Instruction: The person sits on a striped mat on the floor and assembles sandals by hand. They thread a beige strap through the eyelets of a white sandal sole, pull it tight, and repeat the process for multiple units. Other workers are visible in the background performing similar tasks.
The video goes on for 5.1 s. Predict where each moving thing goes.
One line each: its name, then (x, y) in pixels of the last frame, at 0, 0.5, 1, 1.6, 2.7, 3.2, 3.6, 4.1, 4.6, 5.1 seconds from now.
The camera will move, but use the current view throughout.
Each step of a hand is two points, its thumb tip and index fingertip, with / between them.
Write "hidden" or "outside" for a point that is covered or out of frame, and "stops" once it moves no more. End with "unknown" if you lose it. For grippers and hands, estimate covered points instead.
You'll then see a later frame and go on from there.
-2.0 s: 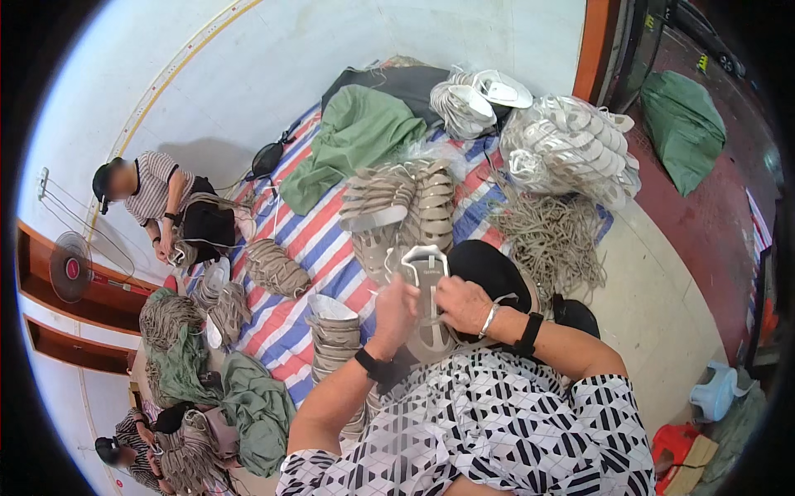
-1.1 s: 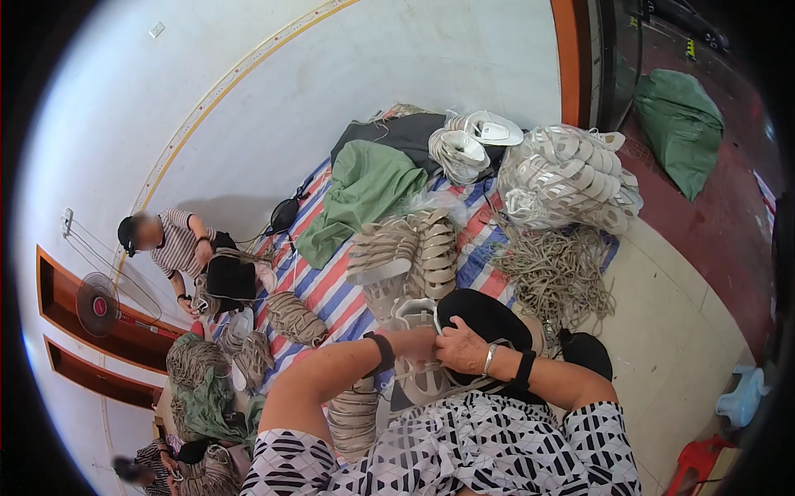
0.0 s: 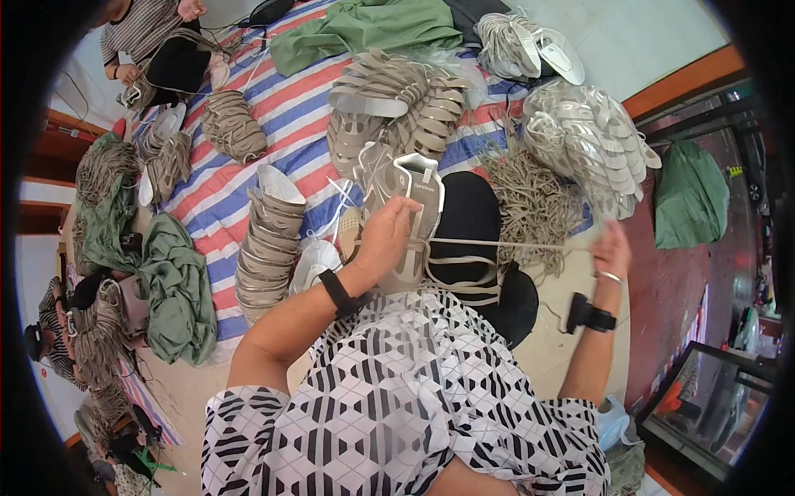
beige shoe upper with white trim: (414, 223) (404, 221) (408, 224) (408, 224) (405, 214) (406, 226) (403, 224) (407, 228) (396, 236) (414, 218)
beige shoelace: (466, 244) (424, 238) (424, 243) (416, 248) (417, 236) (412, 253) (410, 236) (431, 240) (411, 225) (457, 219)
left hand: (408, 212)/(412, 208) (382, 235)/(389, 234) (391, 242)/(382, 242) (388, 243)/(379, 247) (402, 240)/(396, 229) (400, 239)/(397, 233) (396, 242)/(394, 229) (427, 167)/(438, 171) (415, 184)/(409, 189) (406, 245)/(411, 205)
right hand: (613, 225)/(604, 218) (438, 206)/(438, 204) (432, 215)/(428, 219) (414, 205)/(403, 215) (415, 230)/(413, 234) (415, 240)/(408, 228) (416, 206)/(421, 210) (457, 147)/(452, 159) (415, 165)/(404, 167) (454, 142)/(445, 145)

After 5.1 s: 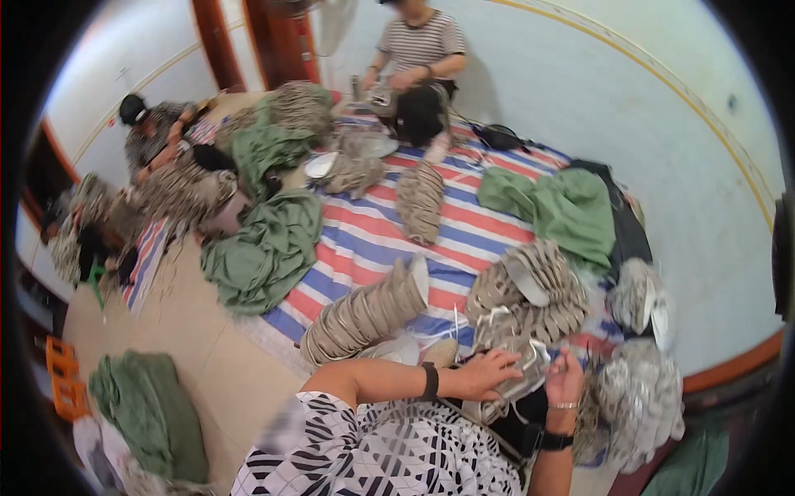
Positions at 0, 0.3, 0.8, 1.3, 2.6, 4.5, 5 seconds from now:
beige shoelace: (534, 397) (518, 410) (557, 415) (599, 418) (514, 396) (496, 381) (493, 388)
left hand: (493, 391)/(521, 369) (484, 401)/(514, 371) (494, 393)/(520, 372) (553, 394)/(542, 402) (480, 406)/(505, 366) (346, 189)/(343, 190) (372, 187)/(375, 184)

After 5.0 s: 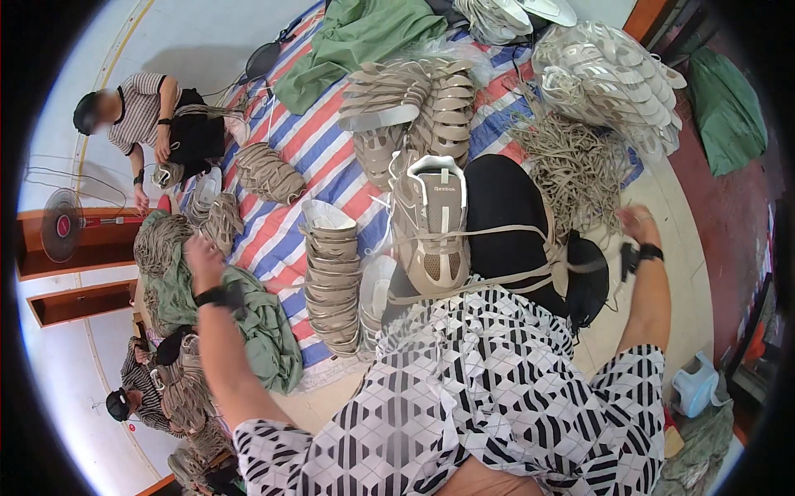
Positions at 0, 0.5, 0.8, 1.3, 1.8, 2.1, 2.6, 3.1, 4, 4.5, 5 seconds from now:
beige shoelace: (447, 234) (442, 234) (440, 235) (444, 235) (436, 245) (435, 245) (436, 246) (437, 241) (446, 240) stops
left hand: (206, 251)/(206, 245) (403, 226)/(408, 231) (410, 239)/(410, 251) (420, 233)/(411, 237) (409, 238)/(401, 249) (409, 238)/(404, 248) (411, 237)/(407, 247) (415, 229)/(417, 218) (446, 197)/(447, 212) (454, 228)/(447, 221) (428, 193)/(434, 200)
right hand: (610, 202)/(609, 200) (460, 185)/(455, 179) (468, 169)/(462, 169) (459, 194)/(458, 189) (457, 231)/(458, 230) (459, 236)/(457, 231) (465, 231)/(461, 225) (456, 222)/(455, 220) (464, 229)/(457, 225) (468, 230)/(466, 226) (463, 231)/(464, 226)

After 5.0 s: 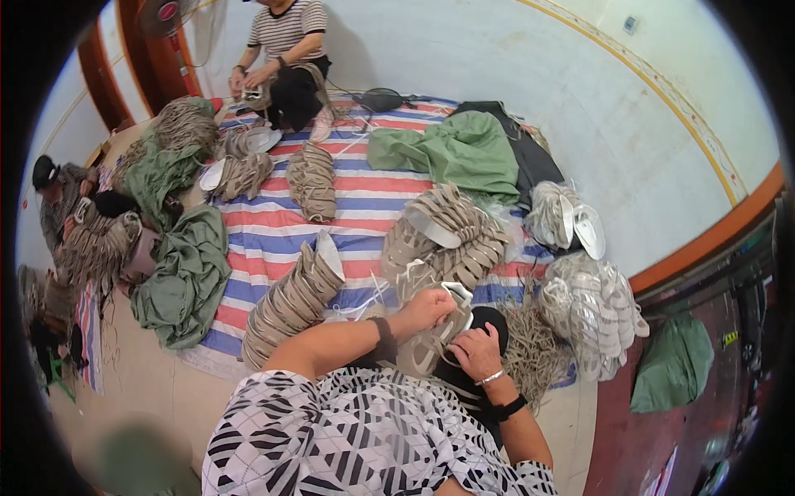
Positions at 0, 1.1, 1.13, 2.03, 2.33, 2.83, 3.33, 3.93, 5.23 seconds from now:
beige shoe upper with white trim: (435, 332) (425, 328) (425, 328) (438, 329) (429, 328) (430, 328) (429, 329) (431, 329) (414, 321)
beige shoelace: (441, 346) (437, 339) (437, 339) (452, 345) (440, 339) (440, 337) (432, 335) (418, 314) (399, 312)
left hand: (455, 307)/(453, 314) (336, 224)/(335, 222) (359, 236)/(359, 229) (431, 344)/(444, 330) (413, 324)/(424, 321) (433, 308)/(431, 298) (401, 327)/(398, 321) (345, 215)/(348, 209) (323, 211)/(328, 205)
right hand: (453, 347)/(456, 344) (545, 354)/(539, 350) (528, 351)/(519, 348) (477, 351)/(472, 346) (465, 345)/(462, 345) (459, 349)/(462, 350) (447, 361)/(438, 368) (460, 340)/(459, 340) (445, 332)/(449, 335)

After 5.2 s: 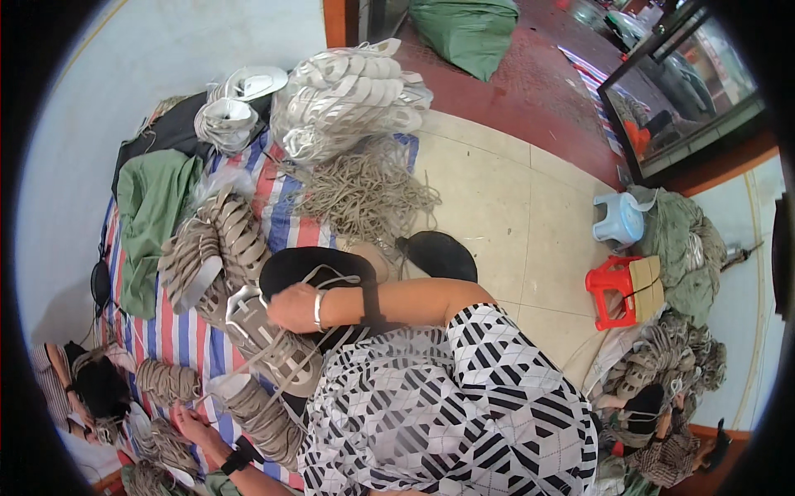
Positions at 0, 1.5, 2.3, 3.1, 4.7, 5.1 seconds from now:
beige shoelace: (267, 355) (283, 352) (286, 346) (297, 353) (266, 341) (279, 343)
left hand: (180, 406)/(176, 398) (263, 365)/(264, 367) (264, 351)/(259, 353) (261, 348)/(259, 350) (172, 377)/(176, 370) (199, 391)/(209, 389)
right hand: (283, 324)/(290, 317) (293, 329)/(294, 324) (285, 326)/(284, 323) (281, 332)/(279, 329) (300, 187)/(301, 195) (335, 204)/(332, 209)

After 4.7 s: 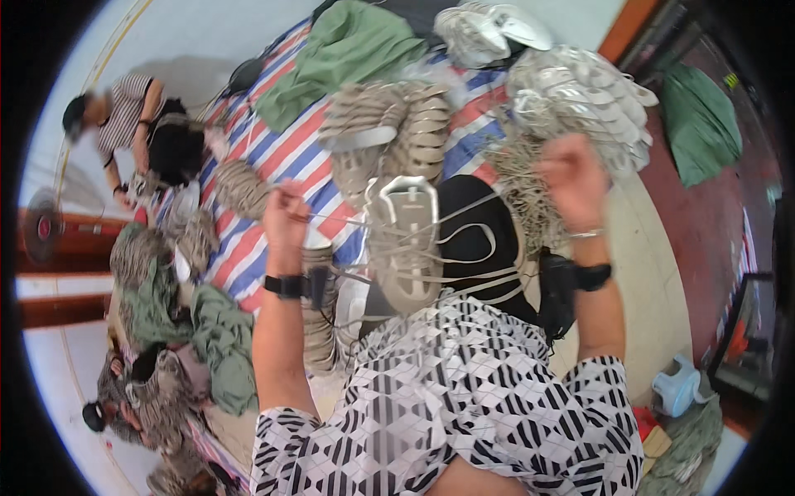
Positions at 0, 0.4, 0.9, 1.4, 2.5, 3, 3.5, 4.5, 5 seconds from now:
beige shoelace: (420, 239) (414, 248) (408, 243) (407, 241) (402, 244) (392, 238) (369, 245) (392, 255) (405, 261)
left hand: (276, 192)/(285, 190) (291, 223)/(302, 229) (372, 261)/(370, 250) (363, 239)/(363, 225) (335, 215)/(335, 210) (302, 221)/(303, 214) (268, 252)/(268, 247) (380, 242)/(382, 241) (399, 241)/(399, 240)
right hand: (566, 154)/(563, 161) (551, 184)/(544, 186) (446, 211)/(445, 222) (444, 214)/(443, 220) (442, 241)/(448, 236) (444, 257)/(445, 251) (424, 240)/(424, 240) (377, 228)/(370, 221) (391, 234)/(387, 233)

